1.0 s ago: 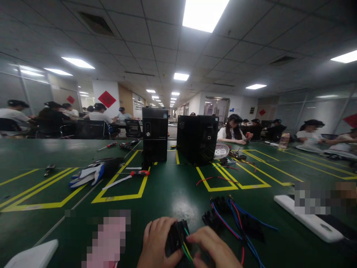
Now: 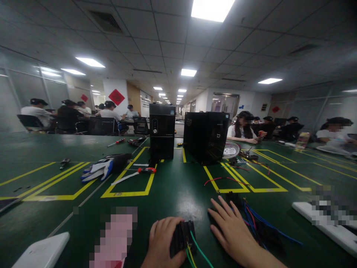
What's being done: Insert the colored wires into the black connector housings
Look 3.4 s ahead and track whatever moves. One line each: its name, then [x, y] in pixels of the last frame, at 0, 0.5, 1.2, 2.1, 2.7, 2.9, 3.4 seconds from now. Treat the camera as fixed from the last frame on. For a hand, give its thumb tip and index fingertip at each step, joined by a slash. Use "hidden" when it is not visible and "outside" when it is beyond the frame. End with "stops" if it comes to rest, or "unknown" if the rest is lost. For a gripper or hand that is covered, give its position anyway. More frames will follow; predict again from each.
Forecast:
green wire: [200, 249] [198, 248] [197, 248] [194, 238] [195, 237] [195, 243] [205, 213]
right hand: [213, 226]/[207, 211] [236, 236]/[224, 215] [210, 233]/[207, 238] [195, 242]/[198, 262] [197, 239]/[200, 261] [204, 258]/outside [208, 221]/[212, 238]

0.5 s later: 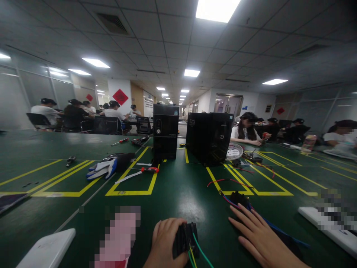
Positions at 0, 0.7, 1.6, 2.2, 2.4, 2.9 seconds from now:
green wire: [201, 250] [200, 250] [197, 239] [198, 238] [198, 245] [209, 215]
right hand: [240, 239]/[227, 218] [213, 236]/[210, 240] [198, 244]/[201, 264] [200, 240]/[203, 263] [207, 260]/outside [212, 223]/[215, 240]

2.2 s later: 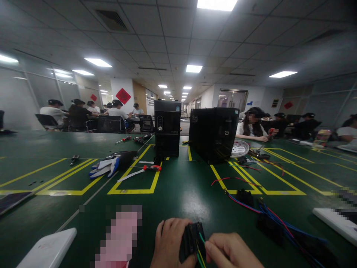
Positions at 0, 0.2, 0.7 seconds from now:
green wire: [203, 241] [203, 248] [214, 216]
right hand: [205, 244]/outside [213, 264]/outside [217, 225]/[222, 244]

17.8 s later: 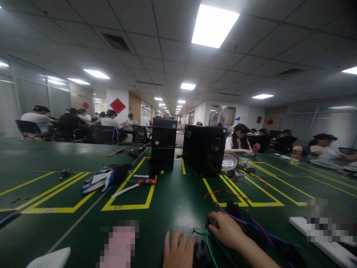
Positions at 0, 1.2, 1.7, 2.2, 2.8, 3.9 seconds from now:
black connector housing: [202, 254] [229, 243] stops
green wire: [210, 246] [210, 246] [210, 246] [210, 246] [210, 246] [226, 224]
left hand: [196, 252]/[195, 243] [223, 264]/[211, 239] outside/[210, 248] outside/[211, 251] outside/[212, 252] outside/[225, 265]

